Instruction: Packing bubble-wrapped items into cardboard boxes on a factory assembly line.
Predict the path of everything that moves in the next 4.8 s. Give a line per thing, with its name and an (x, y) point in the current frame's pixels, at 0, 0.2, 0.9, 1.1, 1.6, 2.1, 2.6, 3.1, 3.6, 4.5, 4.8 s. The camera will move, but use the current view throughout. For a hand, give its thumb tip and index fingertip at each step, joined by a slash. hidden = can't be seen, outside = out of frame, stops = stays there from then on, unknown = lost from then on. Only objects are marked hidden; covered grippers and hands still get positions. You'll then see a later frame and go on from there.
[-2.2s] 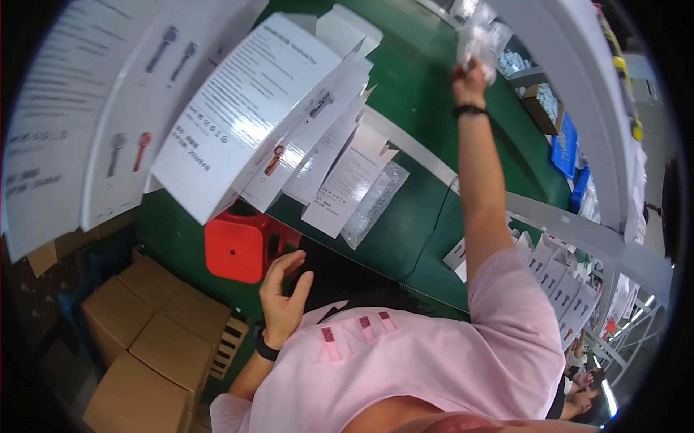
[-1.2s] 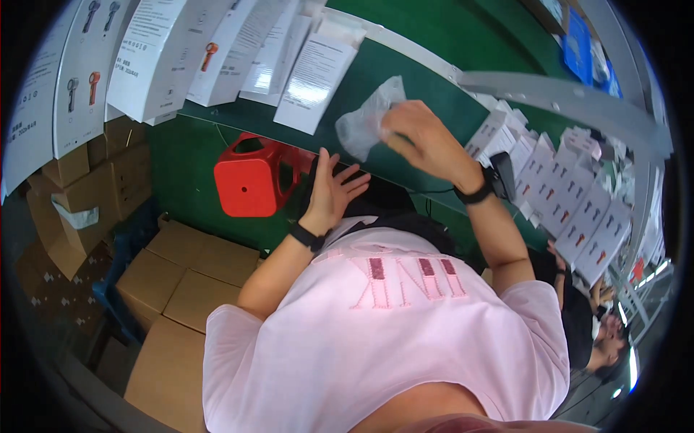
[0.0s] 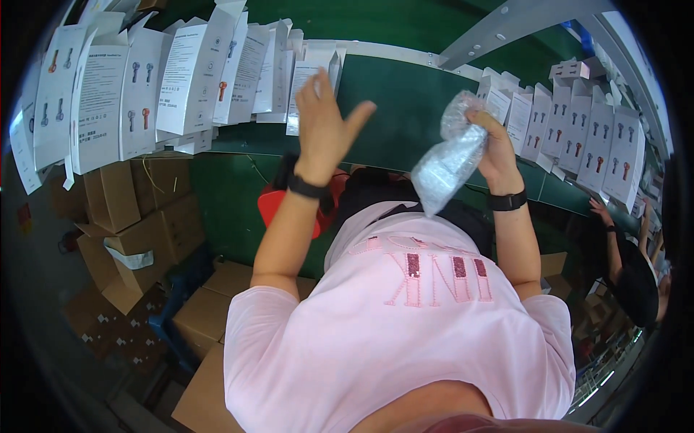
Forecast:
bubble-wrapped light blue fan: (450, 157) (466, 186) (488, 188) (488, 187) (532, 136) (488, 142) (418, 162) (333, 136) (381, 108) (393, 112) (397, 114)
white fan box: (309, 81) (312, 72) (409, 128) (399, 117) (434, 152) (421, 187) (411, 182) (347, 164) (374, 153) (392, 164) (387, 158)
small accessory packet: hidden hidden hidden hidden (434, 89) (434, 89) (434, 89) (426, 88) (434, 110) hidden hidden
left hand: (371, 115)/(326, 75) (332, 97)/(301, 73) (426, 103)/(415, 110) (404, 80)/(421, 110) (426, 189)/(418, 121) (432, 164)/(432, 144) (412, 174)/(412, 147) (291, 125)/(325, 114) (338, 87)/(376, 93) (371, 89)/(406, 103) (366, 85)/(404, 103)
right hand: (471, 117)/(460, 103) (481, 140)/(464, 127) (509, 150)/(499, 142) (510, 154)/(500, 148) (579, 120)/(567, 105) (539, 85)/(520, 86) (418, 188)/(403, 152) (431, 101)/(428, 89) (438, 113)/(443, 100) (406, 133)/(394, 125) (446, 185)/(411, 137)

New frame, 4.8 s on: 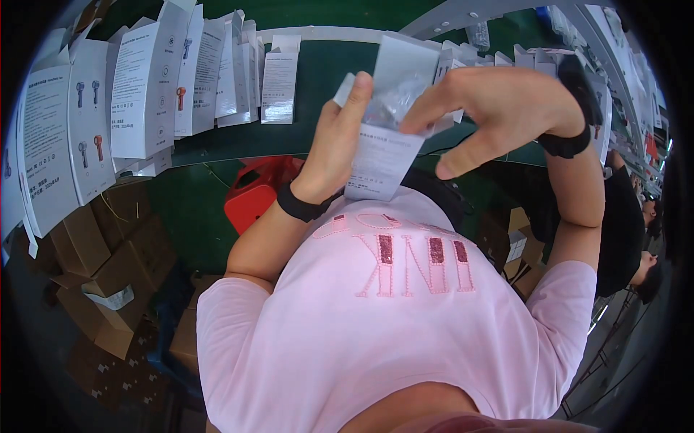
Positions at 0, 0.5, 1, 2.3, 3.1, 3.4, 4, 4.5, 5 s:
bubble-wrapped light blue fan: (395, 106) (388, 110) (431, 144) hidden hidden hidden hidden hidden hidden
white fan box: (384, 152) (383, 146) (421, 173) (512, 200) hidden hidden hidden hidden hidden
white fan box: hidden hidden hidden outside (341, 84) (373, 73) stops
white fan box: hidden hidden hidden hidden (551, 48) (551, 48) (551, 48) (520, 18) (473, 100)
white fan box: (595, 125) (595, 125) (595, 125) (595, 125) (595, 125) (595, 125) (595, 125) (593, 114) (564, 130)
left hand: (356, 76)/(387, 91) (386, 148)/(337, 66) (414, 177)/(417, 123) outside (320, 72)/(308, 71) (357, 98)/(344, 71) (478, 83)/(477, 62) (516, 29)/outside (471, 71)/(434, 40)
right hand: (454, 175)/(407, 128) (445, 100)/(440, 75) (468, 131)/(441, 96) (519, 201)/(529, 204) (482, 186)/(483, 189) (441, 12)/(469, 9) (565, 158)/(579, 150) (582, 129)/(606, 135) (556, 169)/(590, 153)

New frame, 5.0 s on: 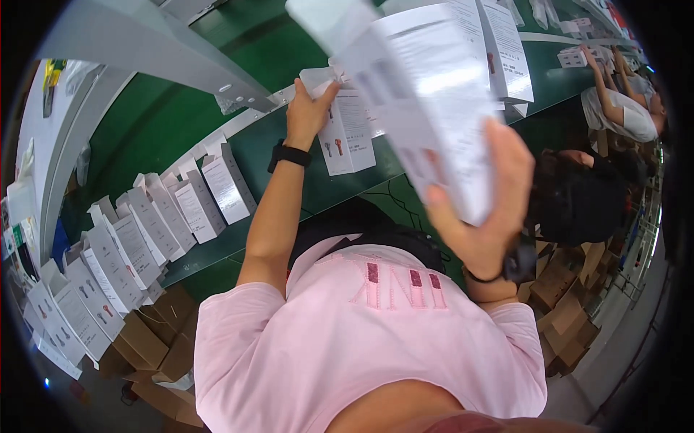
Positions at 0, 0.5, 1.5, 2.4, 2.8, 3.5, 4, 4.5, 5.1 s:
white fan box: (343, 128) (335, 113) stops
white fan box: (423, 114) (469, 34) stops
bubble-wrapped light blue fan: hidden (223, 79) (223, 79) (202, 126) (200, 158) (172, 215) (176, 227) (237, 215) (215, 168)
bubble-wrapped light blue fan: hidden hidden hidden outside (339, 54) hidden hidden (288, 152) (245, 203)
left hand: (337, 90)/(294, 80) (332, 123)/(328, 119) (210, 117)/(175, 120) (157, 146)/(170, 124) (140, 190)/(150, 166) (151, 264)/(121, 227) (139, 273)/(121, 229) (218, 220)/(223, 207) (183, 188)/(213, 160)
right hand: (434, 185)/(489, 119) (378, 147)/(391, 112) (352, 5)/outside outside (340, 25)/(338, 23) (251, 151)/(253, 112) (193, 249)/(193, 225) (301, 182)/(308, 154) (269, 229)/(237, 191)

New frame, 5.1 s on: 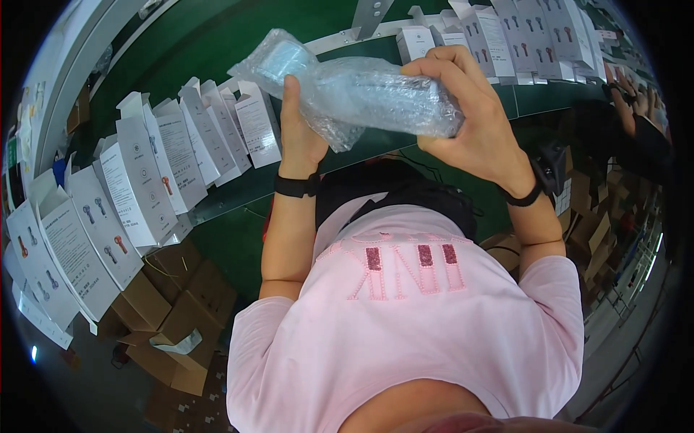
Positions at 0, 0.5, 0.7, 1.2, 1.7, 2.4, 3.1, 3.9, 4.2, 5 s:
bubble-wrapped light blue fan: (291, 84) (258, 94) (271, 109) (341, 171) (301, 87) (305, 29) outside outside hidden hidden
bubble-wrapped light blue fan: (380, 100) (405, 62) (357, 61) (308, 52) (308, 27) outside outside outside hidden hidden
bubble-wrapped light blue fan: hidden hidden hidden hidden outside (284, 8) (334, 28) (225, 56) (244, 67) (355, 114)
left hand: (284, 78)/(313, 63) (309, 131)/(294, 85) (295, 142)/(317, 91) (286, 140)/(341, 99) (312, 112)/(307, 68) (255, 19)/(244, 34) (347, 30)/(324, 20) (237, 35)/(215, 42) (227, 44)/(230, 38) (363, 109)/(337, 82)
right hand: (430, 121)/(414, 69) (474, 84)/(513, 1) (415, 65)/(428, 20) (331, 70)/outside (346, 37)/(342, 27) outside/(281, 1) outside outside outside outside

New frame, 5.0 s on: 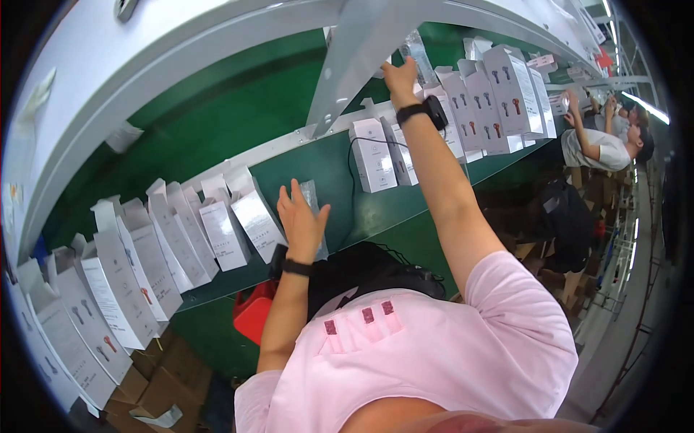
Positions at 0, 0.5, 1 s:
left hand: (320, 209)/(294, 185) (300, 73)/(296, 72) (297, 65)/(279, 65)
right hand: (373, 60)/(407, 53) (343, 56)/(350, 52) (328, 69)/(333, 64)

